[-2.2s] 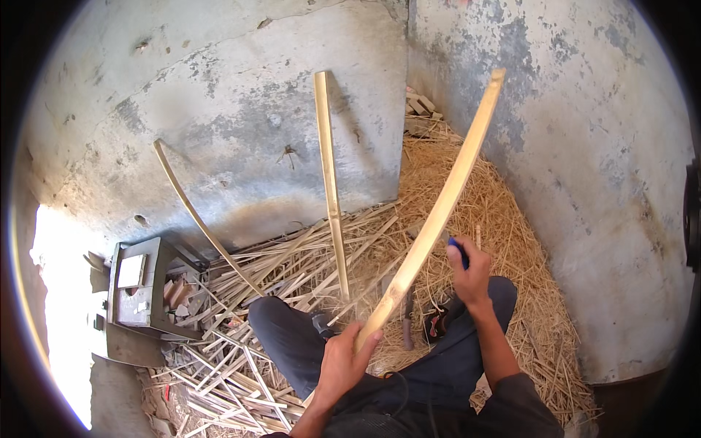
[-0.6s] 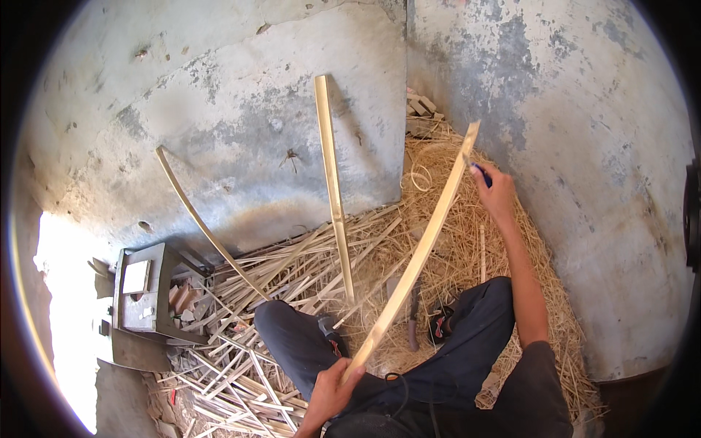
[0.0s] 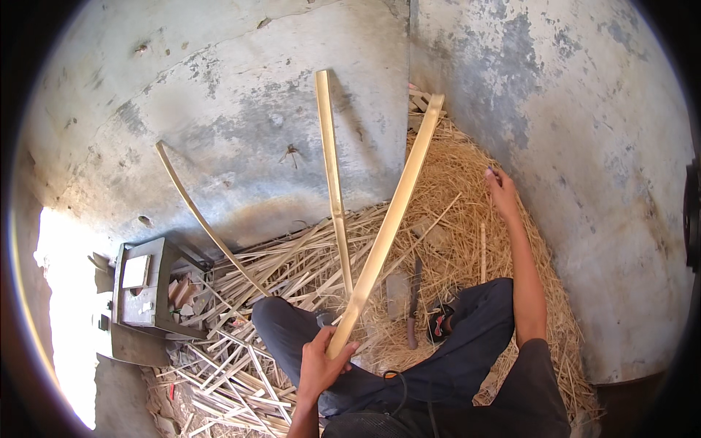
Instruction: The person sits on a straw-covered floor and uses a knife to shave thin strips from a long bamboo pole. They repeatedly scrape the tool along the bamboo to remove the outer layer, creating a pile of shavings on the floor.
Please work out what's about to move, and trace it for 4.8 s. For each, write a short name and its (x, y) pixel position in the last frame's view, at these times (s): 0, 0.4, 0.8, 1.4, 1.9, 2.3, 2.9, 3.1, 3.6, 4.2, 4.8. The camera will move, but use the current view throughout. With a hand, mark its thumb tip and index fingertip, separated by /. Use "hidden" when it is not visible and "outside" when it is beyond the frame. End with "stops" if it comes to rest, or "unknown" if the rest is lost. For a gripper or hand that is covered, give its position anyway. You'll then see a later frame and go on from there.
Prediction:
long split bamboo strip: (389, 230) (409, 197) (418, 193) (425, 193) (426, 198) (427, 200) (430, 227) (428, 233) (418, 245) (395, 246) (372, 245)
blue-handled knife: (494, 174) (448, 239) (414, 283) (405, 288) (405, 284) (409, 278) (451, 239) (453, 239) (482, 191) (466, 158) (458, 165)
left hand: (358, 344)/(346, 336) (367, 324)/(358, 311) (362, 315)/(365, 298) (372, 317)/(367, 293) (374, 319)/(369, 295) (370, 320)/(367, 296) (359, 335)/(358, 321) (351, 333)/(351, 321) (332, 351)/(332, 341) (323, 358)/(325, 348) (296, 353)/(291, 340)
right hand: (487, 169)/(488, 174) (437, 245)/(440, 234) (404, 294)/(413, 275) (396, 301)/(405, 279) (397, 293)/(410, 275) (401, 285)/(413, 269) (439, 243)/(451, 232) (442, 243)/(453, 232) (474, 189)/(479, 184) (457, 157)/(463, 154) (448, 165)/(454, 160)

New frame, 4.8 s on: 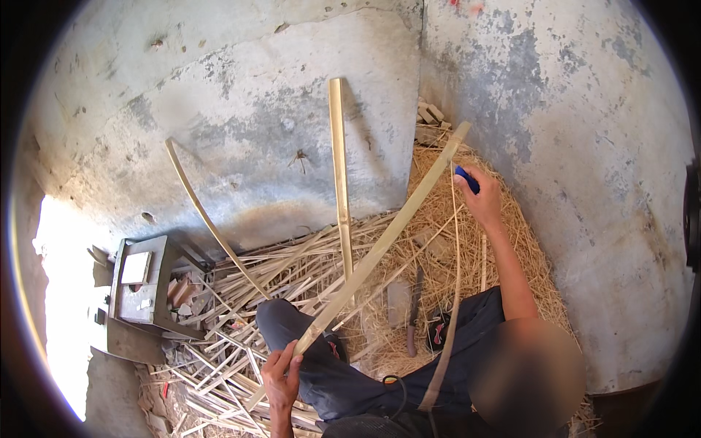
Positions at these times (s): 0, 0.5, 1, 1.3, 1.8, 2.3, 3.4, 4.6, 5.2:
long split bamboo strip: (378, 252) (379, 263) (326, 284) (337, 233) (436, 216) (436, 219) (423, 260) (416, 272) (395, 267)
blue-handled knife: (463, 176) (467, 181) (516, 177) (485, 189) (413, 290) (412, 289) (457, 235) (495, 185) (481, 195)
left hand: (299, 355)/(294, 343) (294, 355)/(291, 346) (264, 366)/(261, 358) (287, 341)/(292, 336) (366, 321)/(367, 308) (372, 319)/(370, 302) (362, 345)/(361, 336) (348, 370)/(342, 374) (331, 366)/(319, 368)
right hand: (454, 176)/(460, 171) (457, 185)/(462, 177) (508, 172)/(515, 174) (478, 188)/(478, 187) (403, 303)/(412, 283) (405, 299)/(414, 283) (449, 237)/(458, 231) (490, 181)/(493, 179) (472, 176)/(467, 186)

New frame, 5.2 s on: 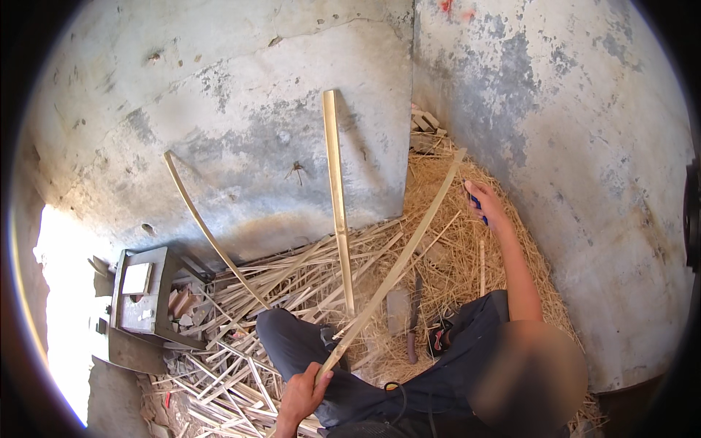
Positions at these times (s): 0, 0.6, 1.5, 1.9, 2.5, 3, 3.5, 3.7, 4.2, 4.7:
long split bamboo strip: (392, 276) (387, 283) (364, 267) (364, 267) (360, 270) (358, 267) (350, 268) (344, 263) (322, 225) (401, 203)
blue-handled knife: (475, 201) (491, 192) (489, 186) (480, 175) (467, 171) (467, 170) (472, 165) (483, 158) (518, 146) (411, 295)
left hand: (331, 374)/(319, 376) (309, 368)/(294, 362) (296, 364)/(278, 359) (293, 362)/(275, 357) (288, 364)/(270, 358) (285, 367)/(268, 359) (273, 367)/(256, 359) (266, 367)/(249, 360) (281, 349)/(281, 356) (353, 332)/(365, 343)
right hand: (466, 184)/(461, 193) (483, 187)/(490, 191) (484, 166)/(471, 164) (459, 165)/(457, 158) (456, 173)/(455, 173) (453, 166)/(455, 163) (462, 164)/(460, 150) (477, 158)/(469, 139) (509, 146)/(521, 127) (405, 307)/(409, 288)

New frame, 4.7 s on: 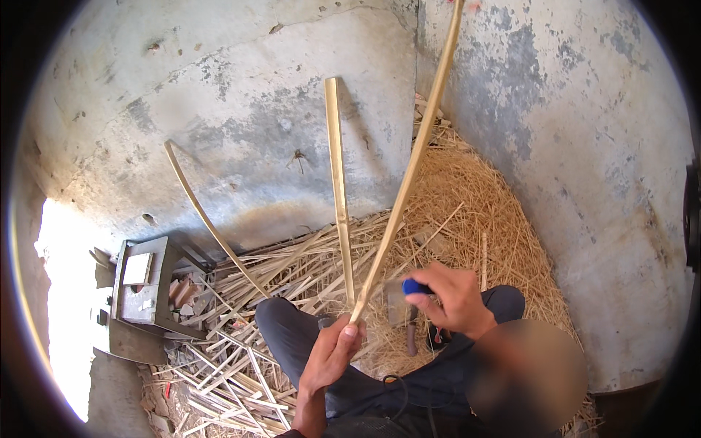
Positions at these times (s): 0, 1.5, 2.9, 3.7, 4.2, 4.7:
long split bamboo strip: (404, 192) (427, 206) (428, 214) (433, 234) (430, 262) (412, 275)
blue-handled knife: (412, 287) (404, 296) (401, 298) (461, 246) (478, 228) (506, 181)
left hand: (352, 323)/(364, 334) (374, 327)/(362, 328) (377, 328)/(360, 324) (370, 342)/(356, 340) (355, 356)/(345, 354) (328, 367)/(318, 365)
right hand: (406, 299)/(410, 279) (398, 304)/(406, 287) (393, 308)/(402, 291) (446, 250)/(453, 241) (471, 229)/(479, 223) (499, 178)/(503, 178)

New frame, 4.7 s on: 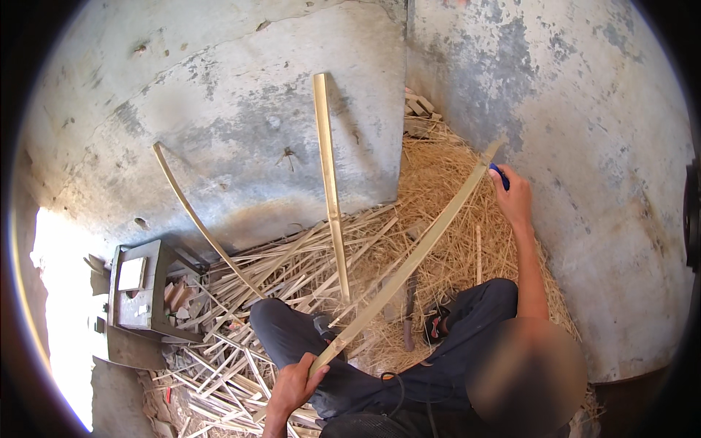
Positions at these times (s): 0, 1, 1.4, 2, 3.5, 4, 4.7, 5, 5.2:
long split bamboo strip: (405, 270) (386, 266) (391, 268) (376, 266) (324, 280) (390, 222) (420, 203) stops
blue-handled knife: (498, 173) (488, 158) (488, 159) (485, 161) (493, 199) (449, 239) (399, 297) (402, 293) (401, 291)
left hand: (325, 366)/(315, 364) (313, 362)/(299, 356) (311, 369)/(301, 367) (300, 355)/(286, 348) (276, 363)/(269, 365) (343, 332)/(341, 339) (365, 325)/(366, 334) (364, 324)/(374, 341) (363, 322)/(372, 340)
right hand: (491, 169)/(495, 169) (482, 153)/(486, 153) (481, 155)/(484, 153) (479, 158)/(483, 155) (488, 196)/(494, 197) (440, 244)/(442, 233) (390, 309)/(398, 287) (393, 305)/(403, 284) (394, 302)/(403, 283)

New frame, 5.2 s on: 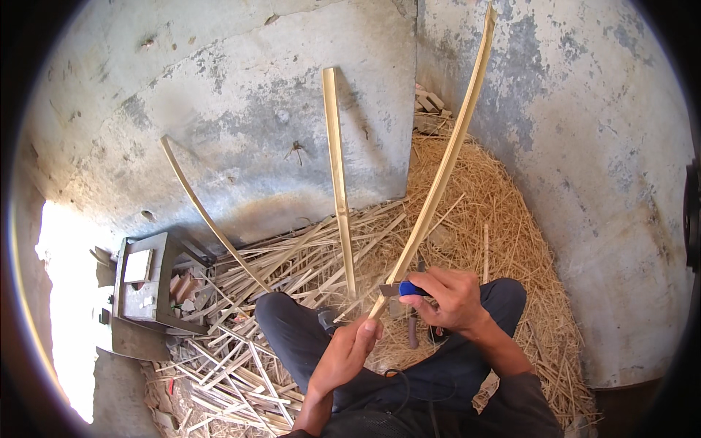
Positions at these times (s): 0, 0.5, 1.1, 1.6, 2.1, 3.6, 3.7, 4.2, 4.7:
long split bamboo strip: (432, 204) (430, 212) (421, 212) (421, 216) (417, 215) (396, 284) (390, 270) (390, 222) (420, 197)
blue-handled knife: (407, 289) (426, 262) (416, 270) (411, 271) (408, 270) (531, 158) (521, 172) (462, 234) (408, 285)
left hand: (368, 319)/(377, 337) (366, 329)/(368, 345) (358, 334)/(361, 349) (355, 339)/(361, 356) (351, 338)/(358, 363) (328, 373)/(328, 390) (322, 364)/(327, 383) (326, 330)/(345, 357) (352, 317)/(368, 340)
right hand: (400, 300)/(410, 280) (415, 270)/(428, 256) (405, 278)/(420, 263) (402, 278)/(416, 265) (402, 276)/(416, 262) (525, 156)/(532, 160) (517, 176)/(525, 178) (461, 242)/(464, 239) (402, 297)/(410, 278)

